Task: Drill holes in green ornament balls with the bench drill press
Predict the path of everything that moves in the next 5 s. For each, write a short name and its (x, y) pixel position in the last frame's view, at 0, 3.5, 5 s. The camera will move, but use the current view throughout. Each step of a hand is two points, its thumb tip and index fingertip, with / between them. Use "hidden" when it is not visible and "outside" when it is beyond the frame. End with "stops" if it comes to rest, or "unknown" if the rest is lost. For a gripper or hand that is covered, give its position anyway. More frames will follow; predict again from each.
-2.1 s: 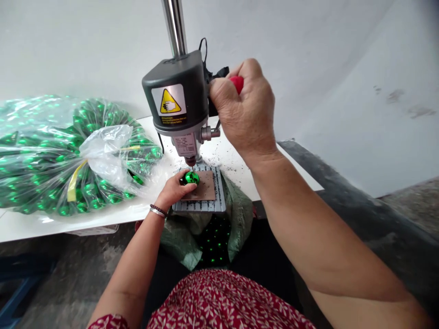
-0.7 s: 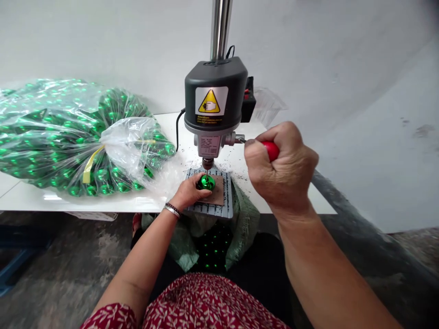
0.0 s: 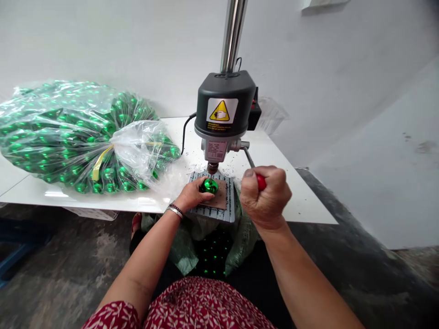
drill press feed lever with red knob: (259, 182) (284, 112) (283, 111)
right hand: (249, 174)/(251, 175) (260, 106)/(269, 115) (259, 105)/(273, 113)

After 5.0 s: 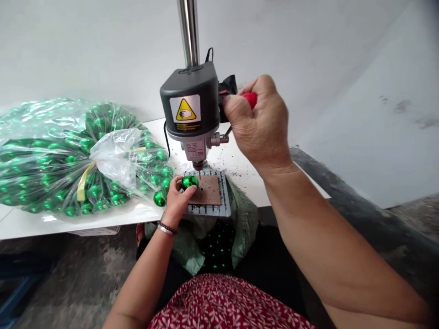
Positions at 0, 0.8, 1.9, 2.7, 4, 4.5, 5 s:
drill press feed lever with red knob: (249, 100) (248, 99) (250, 150) (246, 171) (256, 113) (255, 112) (253, 111)
shiny green ornament ball: (190, 184) (201, 185) (203, 187) (203, 186) hidden hidden hidden
shiny green ornament ball: (160, 198) (160, 198) (160, 198) (160, 198) (164, 199) (178, 200) (192, 187)
left hand: (194, 186)/(184, 178) (205, 192)/(200, 177) (206, 193)/(200, 179) (207, 194)/(201, 180) (169, 205)/(159, 193) (172, 199)/(174, 190) (196, 188)/(193, 180)
right hand: (225, 98)/(240, 103) (226, 97)/(242, 103) (231, 136)/(240, 150) (232, 158)/(237, 164) (235, 102)/(242, 118) (233, 101)/(241, 117) (227, 98)/(241, 115)

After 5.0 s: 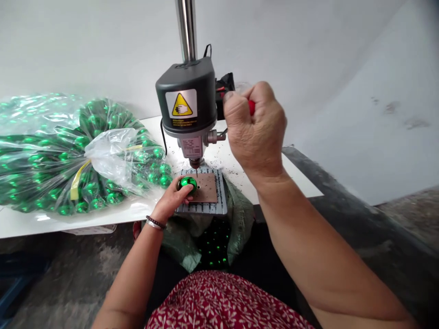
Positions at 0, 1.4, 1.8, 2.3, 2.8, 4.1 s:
drill press feed lever with red knob: (250, 107) (252, 128) (252, 128) (250, 127) (249, 128) (242, 165)
shiny green ornament ball: (189, 185) (199, 183) (197, 181) (192, 180) (196, 182) (200, 184)
left hand: (193, 186)/(191, 178) (204, 190)/(199, 178) (204, 184)/(201, 183) (195, 180)/(196, 176) (200, 186)/(198, 176) (205, 191)/(202, 181)
right hand: (225, 93)/(238, 112) (227, 114)/(237, 127) (228, 114)/(238, 128) (223, 113)/(241, 129) (227, 112)/(238, 131) (227, 155)/(233, 161)

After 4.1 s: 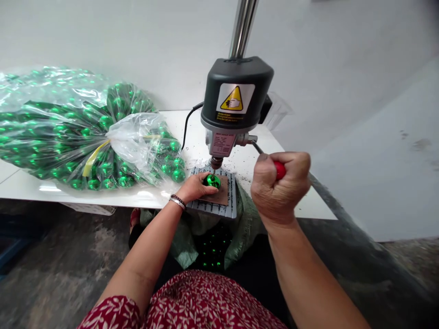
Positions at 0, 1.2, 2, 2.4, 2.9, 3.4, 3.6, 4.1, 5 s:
drill press feed lever with red knob: (278, 170) (306, 110) (308, 111) (308, 110) (303, 110) (304, 110) (305, 110) (302, 109) (297, 138)
shiny green ornament ball: (213, 183) (218, 219) hidden hidden hidden hidden hidden hidden hidden
shiny green ornament ball: hidden hidden hidden hidden hidden (187, 182) (195, 180) (206, 180) (211, 183)
left hand: (217, 191)/(215, 181) (217, 234)/(222, 206) (168, 179)/(170, 173) unknown
right hand: (263, 157)/(266, 165) (286, 85)/(285, 117) (286, 84)/(286, 118) (285, 93)/(287, 117) (284, 93)/(285, 116) (285, 92)/(287, 116) (282, 94)/(290, 115) (286, 93)/(291, 114) (273, 122)/(281, 138)

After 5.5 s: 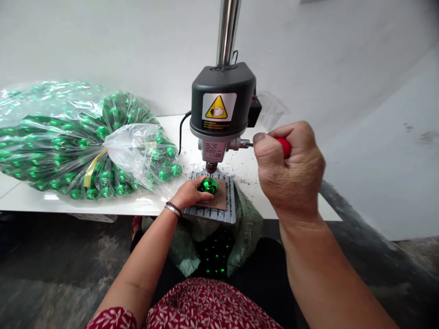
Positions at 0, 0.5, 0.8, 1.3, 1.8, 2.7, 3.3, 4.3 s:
drill press feed lever with red knob: (283, 147) (280, 154) (276, 163) (267, 176) (277, 159) (291, 111) stops
left hand: (212, 197)/(209, 178) (212, 197)/(211, 183) (213, 197)/(211, 183) (212, 197)/(211, 184) (213, 197)/(211, 184) (156, 195)/(162, 190) (166, 183)/(163, 169) (207, 193)/(203, 177)
right hand: (257, 134)/(266, 147) (258, 143)/(266, 153) (256, 150)/(262, 161) (251, 165)/(254, 171) (257, 144)/(260, 155) (268, 102)/(273, 119) (262, 100)/(270, 120) (269, 97)/(276, 118)

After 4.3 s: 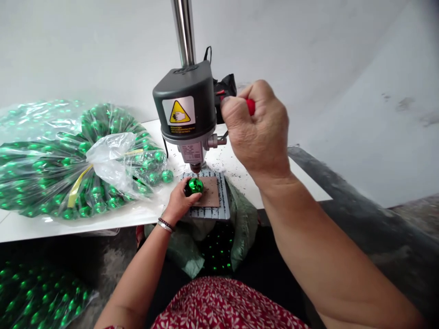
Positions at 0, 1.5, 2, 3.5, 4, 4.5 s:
drill press feed lever with red knob: (249, 106) (250, 123) (246, 155) (250, 98) (247, 99) (251, 100)
left hand: (199, 194)/(193, 179) (205, 193)/(200, 181) (205, 194)/(199, 182) (167, 212)/(171, 206) unknown
right hand: (229, 96)/(239, 115) (226, 117)/(239, 129) (229, 145)/(235, 154) (226, 97)/(234, 110) (222, 96)/(231, 111) (224, 101)/(231, 110)

